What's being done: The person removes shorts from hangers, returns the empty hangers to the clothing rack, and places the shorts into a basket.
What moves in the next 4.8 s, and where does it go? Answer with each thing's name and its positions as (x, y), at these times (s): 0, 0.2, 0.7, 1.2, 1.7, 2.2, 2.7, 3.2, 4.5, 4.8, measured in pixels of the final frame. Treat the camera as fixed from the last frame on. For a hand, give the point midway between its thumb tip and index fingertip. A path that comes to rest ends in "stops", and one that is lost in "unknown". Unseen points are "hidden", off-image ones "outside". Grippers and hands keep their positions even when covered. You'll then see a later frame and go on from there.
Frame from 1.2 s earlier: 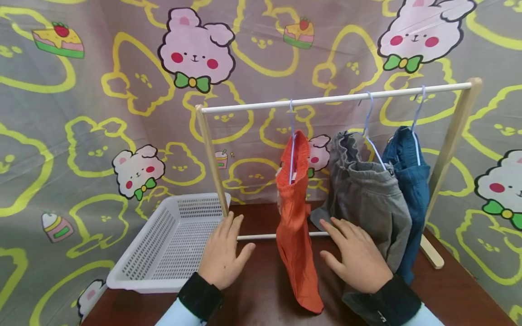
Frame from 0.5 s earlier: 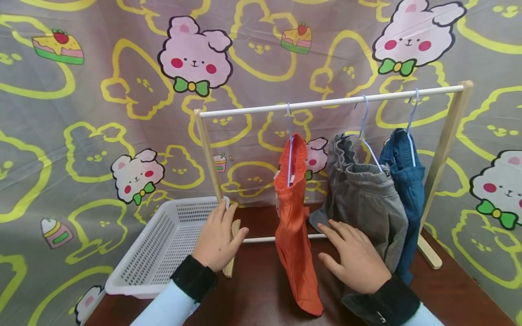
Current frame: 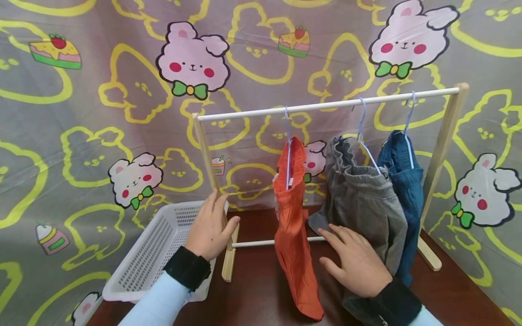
left hand: (232, 207) (229, 201) (213, 181) (213, 174) stops
right hand: (319, 246) (320, 246) (321, 245) (321, 245) (321, 244) (317, 244) (314, 241) (308, 227) (274, 197) (287, 200)

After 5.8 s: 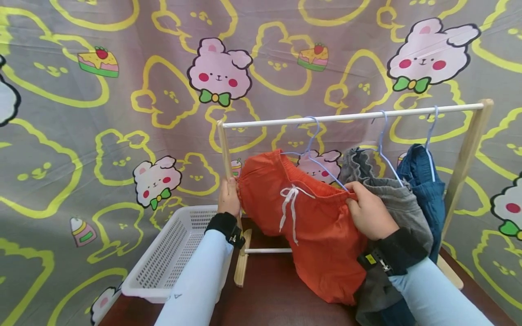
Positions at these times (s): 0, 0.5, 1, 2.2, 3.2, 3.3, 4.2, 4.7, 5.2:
orange shorts with white drawstring: (308, 220) (307, 214) (315, 222) (322, 249) (318, 261) (317, 261) (316, 264) (315, 265) (316, 268)
light blue wire hanger: (310, 163) (312, 154) (317, 163) (316, 204) (306, 221) (305, 221) (302, 222) stops
left hand: (234, 178) (234, 178) (234, 178) (233, 178) (234, 181) (233, 181) (254, 214) (262, 234) (265, 240)
right hand: (346, 193) (352, 186) (363, 192) (374, 224) (366, 236) (366, 237) (364, 237) stops

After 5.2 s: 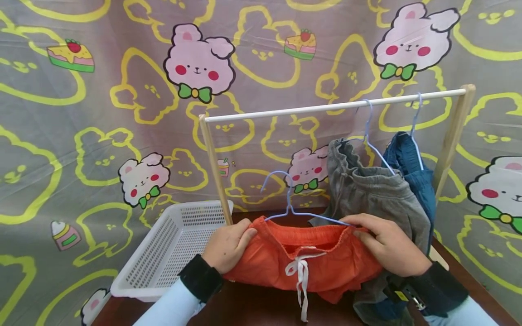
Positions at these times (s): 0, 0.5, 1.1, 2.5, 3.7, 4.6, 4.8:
orange shorts with white drawstring: (304, 261) (302, 262) (299, 261) (287, 251) (279, 266) (276, 272) (276, 272)
light blue wire hanger: (290, 218) (287, 219) (279, 217) (262, 202) (275, 216) (278, 221) (279, 221)
left hand: (253, 235) (258, 234) (248, 229) (230, 217) (245, 218) stops
right hand: (348, 227) (345, 230) (352, 231) (360, 228) (333, 251) (346, 223) (343, 223)

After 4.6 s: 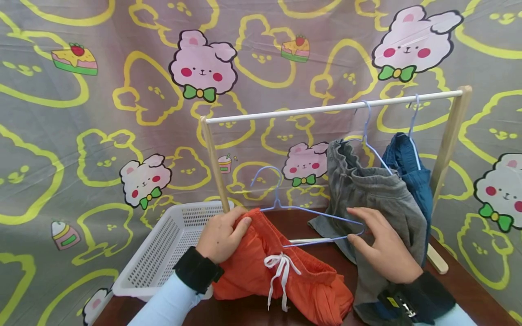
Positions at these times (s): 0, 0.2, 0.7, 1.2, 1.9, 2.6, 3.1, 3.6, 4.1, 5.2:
orange shorts with white drawstring: (279, 270) (279, 270) (279, 273) (279, 273) (276, 278) (276, 283) stops
light blue wire hanger: (281, 220) (281, 220) (283, 223) (285, 220) (295, 217) (306, 208) (308, 191) (316, 157) (312, 154) (300, 167)
left hand: (250, 220) (251, 220) (253, 219) (249, 218) (233, 216) (238, 230) (242, 232) (242, 230) (240, 230) (231, 233)
right hand: (348, 222) (344, 222) (354, 226) (361, 222) (375, 217) (388, 210) (390, 205) (387, 183) (365, 180) (348, 210)

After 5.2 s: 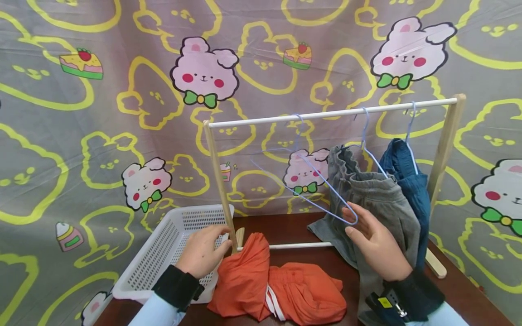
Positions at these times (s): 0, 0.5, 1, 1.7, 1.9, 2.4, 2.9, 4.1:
orange shorts with white drawstring: (273, 286) (273, 286) (273, 286) (273, 286) (273, 286) (273, 286) (262, 285) (263, 280)
left hand: (231, 236) (200, 244) (169, 262) (160, 269) stops
right hand: (346, 215) (344, 221) (337, 222) (325, 239) (312, 250) (254, 280) (255, 289) (263, 271)

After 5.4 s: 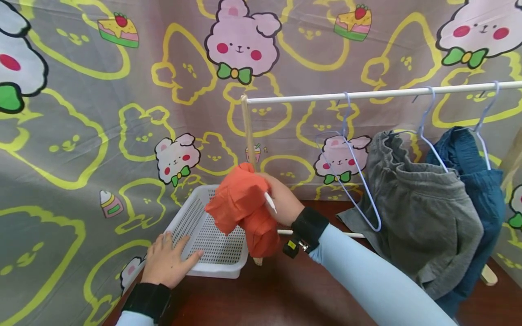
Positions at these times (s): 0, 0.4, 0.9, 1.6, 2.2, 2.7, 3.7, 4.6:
orange shorts with white drawstring: (246, 208) (224, 193) (209, 196) (216, 233) (214, 246) (215, 244) (220, 243) (220, 243)
right hand: (249, 184) (230, 170) (217, 173) (224, 218) (217, 237) (222, 231) (288, 229) (343, 242)

